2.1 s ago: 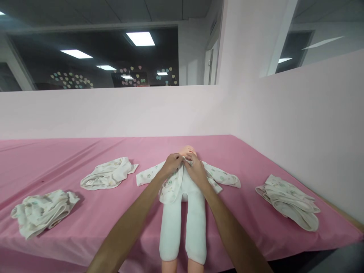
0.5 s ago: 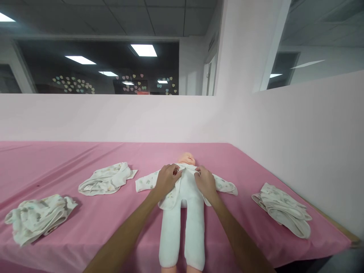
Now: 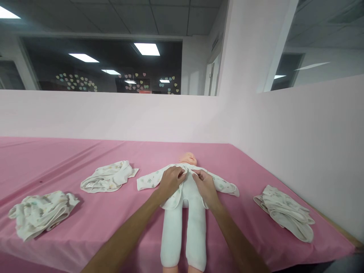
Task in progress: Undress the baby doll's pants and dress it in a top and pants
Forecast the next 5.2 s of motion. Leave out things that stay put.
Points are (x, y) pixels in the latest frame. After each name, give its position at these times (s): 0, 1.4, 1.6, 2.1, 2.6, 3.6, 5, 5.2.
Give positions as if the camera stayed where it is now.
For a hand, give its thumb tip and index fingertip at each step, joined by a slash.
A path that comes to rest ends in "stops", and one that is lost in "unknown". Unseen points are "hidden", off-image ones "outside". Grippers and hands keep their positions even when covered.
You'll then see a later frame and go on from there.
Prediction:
left hand: (185, 173)/(182, 177) (185, 172)/(182, 177) (185, 172)/(183, 176) (178, 193)/(178, 191) (181, 184)/(181, 187) (185, 187)/(185, 191) (187, 183)/(186, 189) (186, 185)/(186, 189)
right hand: (193, 174)/(190, 173) (188, 179)/(187, 170) (187, 179)/(186, 171) (203, 195)/(198, 190) (199, 189)/(196, 190) (196, 185)/(193, 186) (189, 194)/(183, 184) (191, 194)/(188, 182)

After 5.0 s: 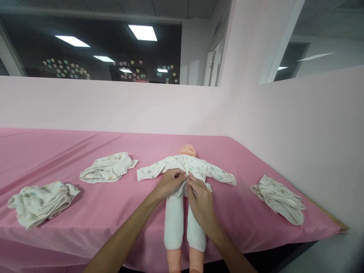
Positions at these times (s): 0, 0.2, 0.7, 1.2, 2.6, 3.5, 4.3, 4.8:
baby doll: (185, 190) (185, 190) (185, 190) (185, 190) (184, 168) (190, 169) stops
white patterned baby top: (186, 168) (187, 168) (193, 168) (217, 169) (195, 155) (202, 157) stops
white patterned baby pants: (279, 199) (279, 199) (279, 199) (279, 199) (279, 199) (277, 194) (233, 182) (203, 191)
left hand: (188, 174)/(187, 179) (187, 175)/(187, 179) (186, 174)/(183, 180) (188, 174)/(187, 180) (177, 152)/(179, 155) (171, 164)/(167, 158) (214, 179)/(217, 168) (201, 163)/(201, 158)
right hand: (190, 184)/(184, 175) (192, 184)/(189, 173) (190, 185)/(187, 174) (188, 188)/(187, 172) (194, 157)/(194, 155) (271, 196)/(275, 194) (242, 166)/(232, 162) (222, 188)/(223, 167)

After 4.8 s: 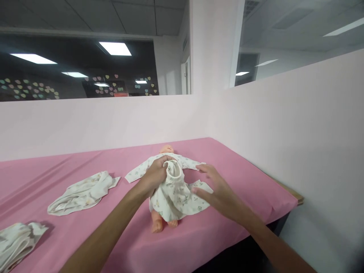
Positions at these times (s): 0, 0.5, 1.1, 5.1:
white patterned baby pants: (177, 193) (179, 203) (188, 201) (172, 221)
left hand: (176, 167)/(176, 163) (167, 190)/(169, 191) (186, 176)/(180, 181) unknown
right hand: (195, 187)/(197, 167) (196, 183)/(191, 181) (188, 166)/(186, 173) (182, 215)/(174, 221)

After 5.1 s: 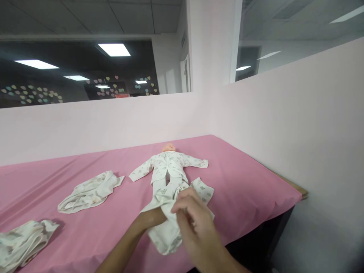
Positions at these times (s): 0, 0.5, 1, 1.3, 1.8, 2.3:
white patterned baby pants: (173, 215) (182, 209) (189, 205) (191, 198) (183, 199) (194, 234)
right hand: (184, 210)/(176, 215) (193, 225)/(193, 200) (201, 160)/(196, 164) (222, 168)/(222, 175) (217, 179)/(212, 180) (189, 202)/(181, 207)

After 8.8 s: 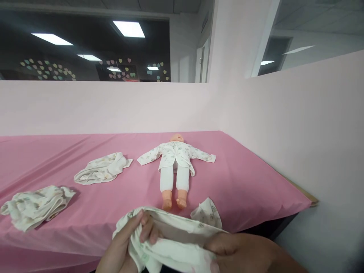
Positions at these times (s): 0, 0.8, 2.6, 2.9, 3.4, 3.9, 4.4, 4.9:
white patterned baby pants: (173, 241) (172, 239) (170, 210) (174, 201) (177, 199) (175, 200) (185, 199) (185, 179)
left hand: (146, 211)/(143, 225) (164, 212)/(168, 204) (159, 193)/(162, 184) (160, 194)/(160, 188) (169, 192)/(163, 185) (169, 186)/(162, 188) (157, 176)/(155, 183) (159, 179)/(158, 184)
right hand: (210, 261)/(215, 271) (173, 200)/(173, 204) (169, 188)/(169, 189) (172, 169)/(173, 170) (173, 160)/(173, 159) (178, 233)/(183, 231) (199, 204)/(199, 204) (193, 159)/(196, 159)

